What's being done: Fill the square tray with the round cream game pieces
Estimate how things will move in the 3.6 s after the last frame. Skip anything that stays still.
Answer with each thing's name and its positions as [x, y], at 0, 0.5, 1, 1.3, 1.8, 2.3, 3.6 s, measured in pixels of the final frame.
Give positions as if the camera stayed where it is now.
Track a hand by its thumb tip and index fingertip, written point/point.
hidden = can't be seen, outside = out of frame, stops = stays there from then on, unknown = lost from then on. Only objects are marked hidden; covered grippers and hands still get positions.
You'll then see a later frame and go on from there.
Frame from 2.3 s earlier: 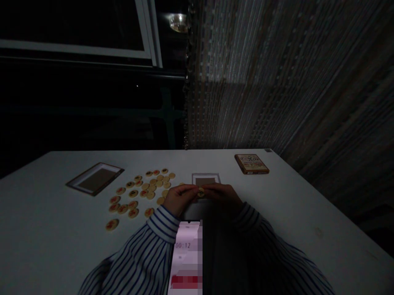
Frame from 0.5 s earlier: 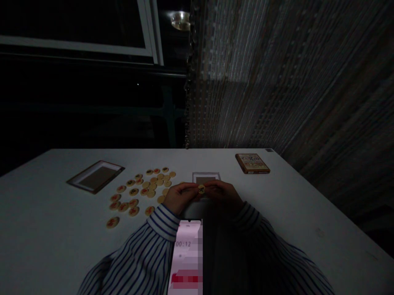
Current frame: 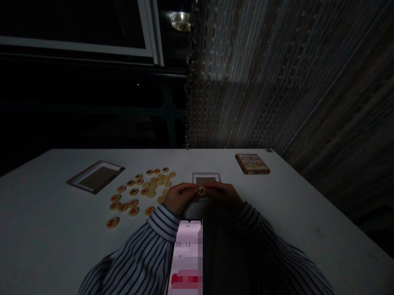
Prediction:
round cream game piece: [202, 191] [202, 191] [202, 191] [201, 190] [205, 188] [211, 185] [222, 187]
left hand: [200, 190]/[199, 188] [200, 190]/[199, 187] [200, 190]/[199, 187] [200, 190]/[199, 187] [197, 190]/[197, 188] [197, 202]/[200, 199] [195, 198]/[197, 196]
right hand: [206, 191]/[202, 188] [206, 191]/[201, 186] [206, 191]/[202, 188] [204, 196]/[200, 187] [207, 193]/[204, 185] [214, 191]/[211, 182] [224, 192]/[221, 186]

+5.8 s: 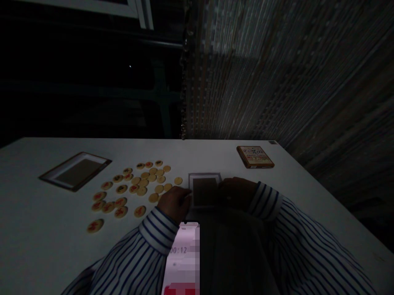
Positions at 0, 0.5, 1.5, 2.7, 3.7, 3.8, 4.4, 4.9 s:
round cream game piece: hidden hidden hidden [168, 196] [159, 200] [159, 200] [153, 197] [151, 194]
left hand: [188, 196]/[191, 191] [188, 196]/[191, 191] [188, 195]/[191, 191] [136, 189]/[143, 182] [137, 195]/[145, 188] [137, 195]/[145, 188] [141, 198]/[148, 187] [151, 204]/[152, 186]
right hand: [220, 204]/[220, 202] [221, 204]/[220, 204] [222, 204]/[216, 199] [186, 193]/[187, 190] [161, 202]/[163, 196] [162, 203]/[163, 196] [156, 200]/[160, 195] [152, 195]/[156, 192]

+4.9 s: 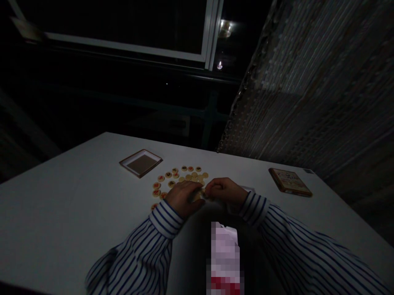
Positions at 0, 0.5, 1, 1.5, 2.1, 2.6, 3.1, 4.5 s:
round cream game piece: [203, 193] [204, 194] [205, 193] [211, 192] [230, 192] [243, 195] [241, 203] [246, 206]
left hand: [202, 200]/[202, 186] [204, 199]/[204, 189] [205, 197]/[205, 191] [210, 198]/[211, 189] [229, 198]/[230, 189] [243, 200]/[243, 191] [241, 209]/[242, 201] [243, 206]/[243, 205]
right hand: [206, 193]/[206, 192] [207, 190]/[207, 193] [208, 190]/[206, 193] [220, 190]/[215, 191] [243, 196]/[237, 192] [254, 201]/[249, 196] [250, 208]/[246, 202] [254, 212]/[246, 204]

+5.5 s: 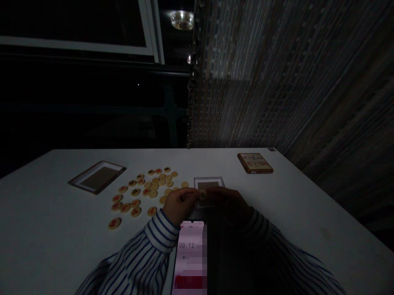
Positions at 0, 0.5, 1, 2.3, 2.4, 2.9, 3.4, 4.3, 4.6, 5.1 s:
round cream game piece: [203, 195] [204, 195] [205, 196] [204, 196] [204, 196] [205, 196] [203, 196] [215, 190] [218, 189] [217, 194]
left hand: [200, 193]/[200, 194] [202, 196]/[202, 196] [202, 195]/[203, 196] [201, 196]/[202, 196] [202, 197]/[202, 196] [203, 196]/[204, 196] [200, 195]/[201, 197] [193, 195]/[195, 192] [194, 198]/[196, 193] [195, 201]/[196, 193]
right hand: [211, 198]/[205, 192] [210, 199]/[206, 193] [211, 199]/[206, 195] [210, 199]/[207, 194] [210, 199]/[207, 194] [211, 199]/[206, 196] [208, 203]/[204, 194] [217, 196]/[212, 186] [221, 193]/[216, 186] [222, 198]/[216, 193]

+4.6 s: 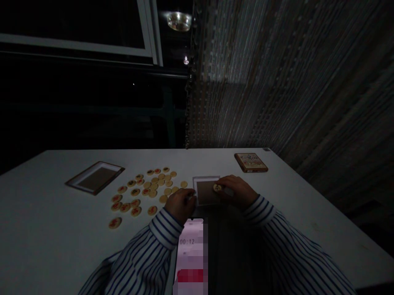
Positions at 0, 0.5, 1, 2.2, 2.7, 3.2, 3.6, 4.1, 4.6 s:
right hand: [219, 191]/[215, 184] [220, 196]/[215, 191] [217, 198]/[213, 195] [215, 200]/[213, 199] [215, 202]/[214, 200] stops

